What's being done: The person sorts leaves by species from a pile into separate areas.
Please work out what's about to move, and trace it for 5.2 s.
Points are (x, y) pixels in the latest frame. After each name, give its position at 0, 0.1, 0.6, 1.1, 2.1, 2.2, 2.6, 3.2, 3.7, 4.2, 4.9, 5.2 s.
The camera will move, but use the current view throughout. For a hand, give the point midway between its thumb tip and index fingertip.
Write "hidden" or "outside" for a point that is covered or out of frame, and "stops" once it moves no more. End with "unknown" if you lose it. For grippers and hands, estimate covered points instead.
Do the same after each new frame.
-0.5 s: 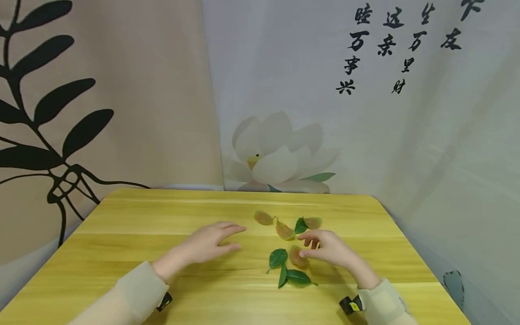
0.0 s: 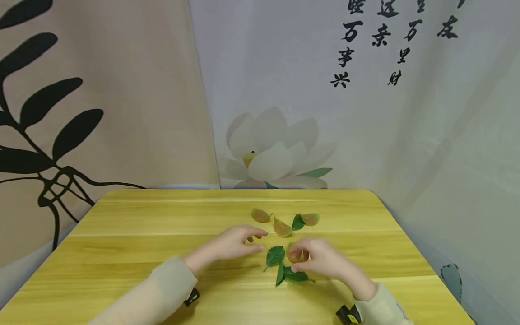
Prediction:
broad green leaf: (275, 255) (275, 255) (276, 255) (277, 255) (272, 251) (273, 250) (269, 245) (250, 234) (202, 213) (161, 208) (142, 222) (140, 226)
reddish-orange leaf: (295, 254) (295, 254) (294, 251) (292, 247) stops
left hand: (261, 241) (266, 241) (275, 246) (277, 251) (273, 249) (273, 248) (269, 242) (249, 230) (200, 209) (160, 203) (141, 217) (138, 222)
right hand: (285, 262) (285, 266) (291, 270) (289, 274) (292, 266) (291, 266) (288, 269) (288, 271) (288, 272) (288, 271) (290, 268) (286, 264)

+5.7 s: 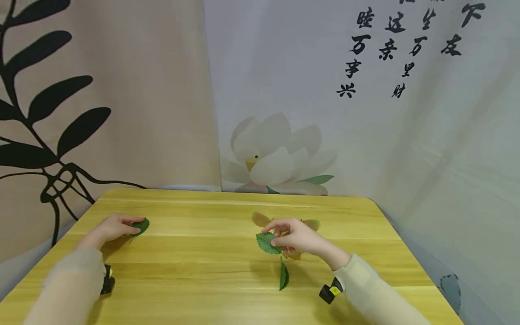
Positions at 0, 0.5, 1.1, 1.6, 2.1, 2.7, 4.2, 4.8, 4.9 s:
broad green leaf: (269, 243) (240, 220) (206, 215) (182, 220) (169, 223) (161, 229) stops
left hand: (138, 224) (140, 225) (137, 225) (137, 225) (138, 225) (139, 225) (136, 218) (138, 202) (147, 196)
right hand: (262, 238) (234, 217) (200, 213) (178, 218) (165, 220) (156, 226) (163, 222) (237, 218) (253, 216)

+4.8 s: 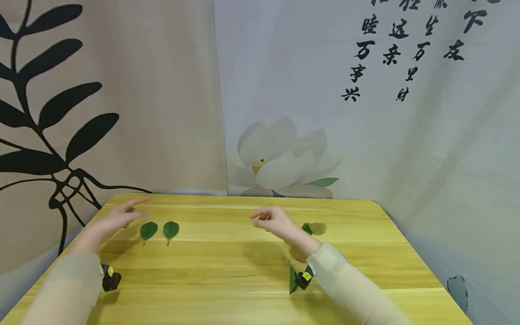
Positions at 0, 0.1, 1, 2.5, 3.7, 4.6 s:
curled green leaf: (292, 279) (292, 279) (292, 279) (290, 279) (287, 280) (268, 245)
left hand: (146, 206) (155, 200) (275, 250) (288, 274) (284, 276) (267, 244)
right hand: (246, 221) (262, 219) (301, 227) stops

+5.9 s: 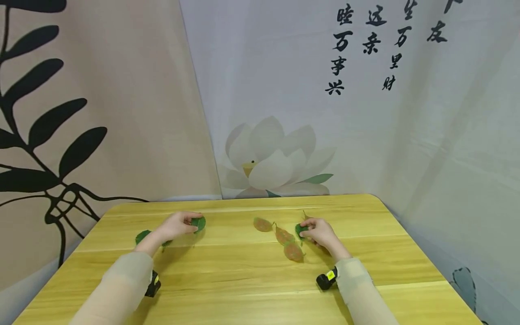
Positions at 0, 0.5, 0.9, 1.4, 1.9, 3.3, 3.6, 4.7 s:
curled green leaf: (198, 223) (185, 231) stops
small green leaf: (301, 231) (301, 231) (301, 231) (301, 231) (301, 228) (220, 219) (212, 222) (206, 229)
left hand: (197, 221) (184, 228) stops
right hand: (295, 229) (295, 229) (295, 229) (296, 229) (295, 227) (214, 219) (206, 222) (199, 229)

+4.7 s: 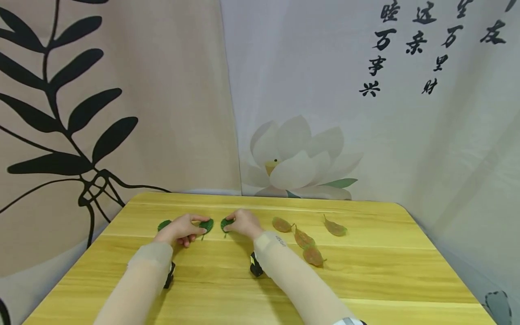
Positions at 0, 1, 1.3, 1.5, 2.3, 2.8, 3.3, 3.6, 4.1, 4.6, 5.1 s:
reddish-orange leaf: (313, 256) (313, 256) (313, 256) (313, 256) (313, 256) (313, 256) (309, 259) (307, 261) (302, 264) (302, 251) (296, 253)
reddish-brown leaf: (335, 228) (335, 228) (335, 228) (335, 228) (335, 228) (335, 228) (338, 227) (335, 226) (340, 220) (340, 224) (338, 235)
left hand: (203, 224) (204, 219) (207, 215) (219, 215) (300, 250) (316, 252) (323, 258) (315, 261) (303, 258) (297, 248) (296, 246)
right hand: (219, 224) (217, 219) (231, 210) (252, 208) (325, 221) (326, 220) (336, 228) (336, 228) (336, 222) (338, 222) (335, 226)

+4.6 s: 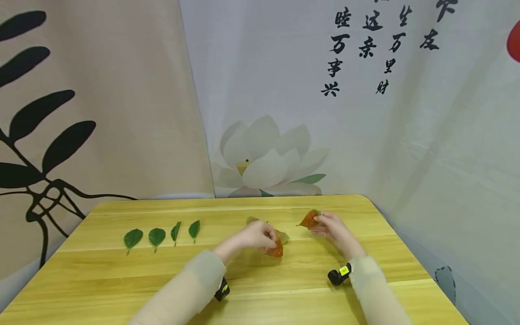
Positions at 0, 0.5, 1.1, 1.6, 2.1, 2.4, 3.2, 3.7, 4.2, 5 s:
reddish-orange leaf: (275, 248) (270, 251) (267, 252) (253, 249) (208, 257) (185, 264) (168, 270) stops
reddish-brown leaf: (310, 219) (309, 230) (308, 235) (307, 236) (307, 235) (306, 235) (306, 235) (306, 234) (292, 238) (233, 254)
left hand: (269, 246) (269, 244) (266, 246) (251, 243) (207, 250) (183, 258) (166, 266) stops
right hand: (308, 217) (306, 222) (302, 229) (302, 229) (301, 230) (301, 230) (301, 229) (300, 229) (288, 234) (229, 249)

